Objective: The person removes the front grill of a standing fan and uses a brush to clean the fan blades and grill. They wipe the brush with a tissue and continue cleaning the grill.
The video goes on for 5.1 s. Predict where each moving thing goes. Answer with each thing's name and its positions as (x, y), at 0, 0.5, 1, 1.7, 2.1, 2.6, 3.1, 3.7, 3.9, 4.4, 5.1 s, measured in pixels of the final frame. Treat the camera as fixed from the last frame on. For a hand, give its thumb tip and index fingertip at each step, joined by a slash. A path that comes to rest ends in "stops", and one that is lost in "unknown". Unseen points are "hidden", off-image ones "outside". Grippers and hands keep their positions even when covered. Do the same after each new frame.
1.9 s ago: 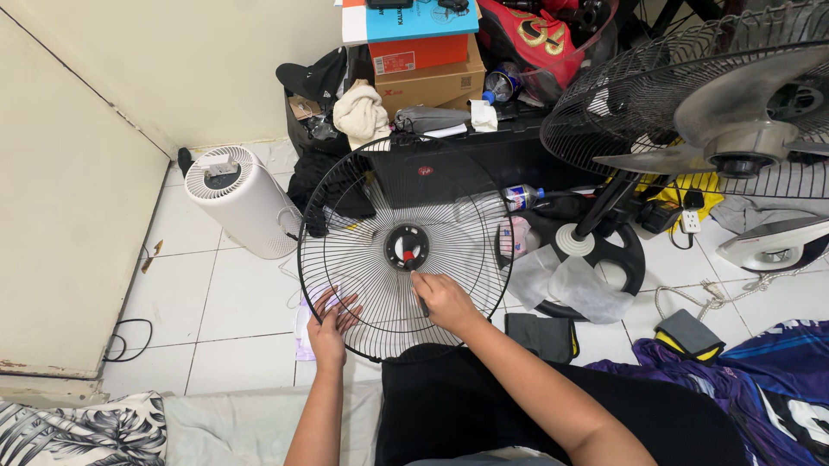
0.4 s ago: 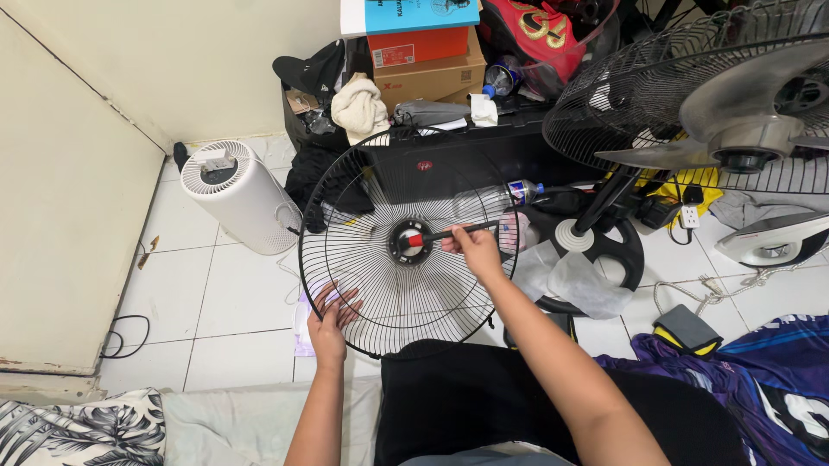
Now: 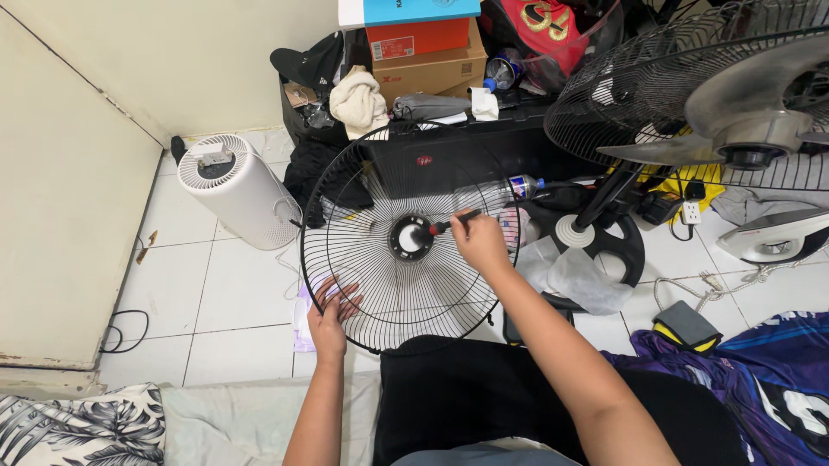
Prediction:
black and red brush: (451, 224) (449, 232) (446, 242) (449, 249) (447, 250) (451, 242) (448, 248) (445, 253) (454, 233) (452, 232) (436, 251)
right hand: (452, 220)/(453, 222) (457, 229)/(451, 230) (453, 238)/(448, 238) (448, 251)/(449, 247) (448, 249)/(449, 247) (453, 243)/(453, 238) (449, 249)/(450, 245) (446, 253)/(446, 251) (459, 241)/(458, 233) (457, 236)/(457, 229) (433, 254)/(429, 245)

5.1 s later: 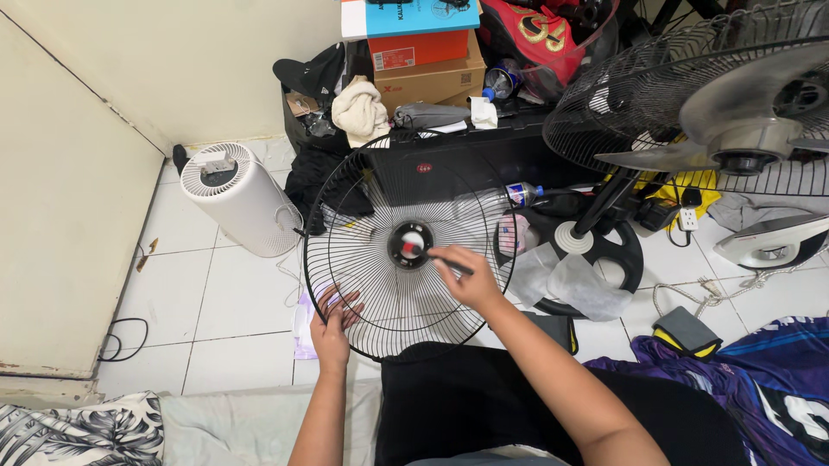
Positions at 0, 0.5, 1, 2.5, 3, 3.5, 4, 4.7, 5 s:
black and red brush: (438, 259) (424, 270) (443, 232) (443, 259) (444, 250) (449, 244) (451, 250) (448, 251) (442, 264)
right hand: (434, 262)/(431, 252) (429, 275)/(424, 266) (448, 239)/(444, 229) (449, 259)/(446, 253) (446, 258)/(441, 245) (456, 247)/(450, 240) (457, 255)/(456, 248) (456, 248)/(454, 246) (443, 273)/(442, 257)

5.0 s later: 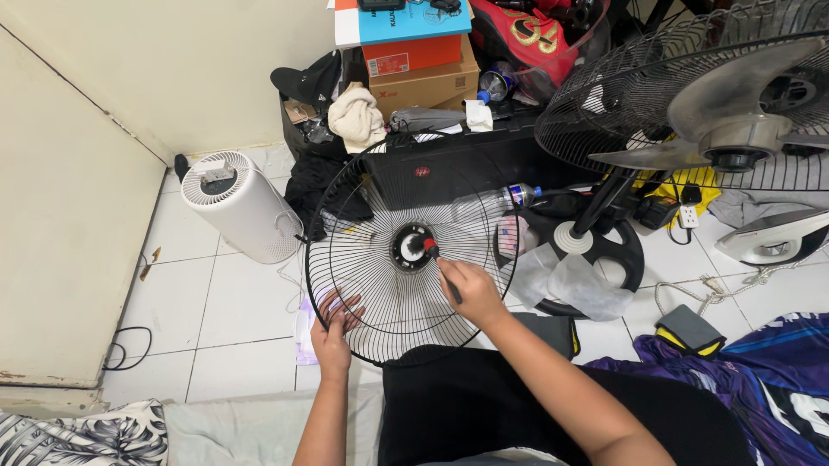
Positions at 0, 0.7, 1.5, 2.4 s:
black and red brush: (439, 265) (447, 260) (443, 241) (433, 233)
right hand: (440, 274)/(439, 259) (457, 260)/(450, 255) (450, 242)/(443, 237) (427, 233)/(431, 231)

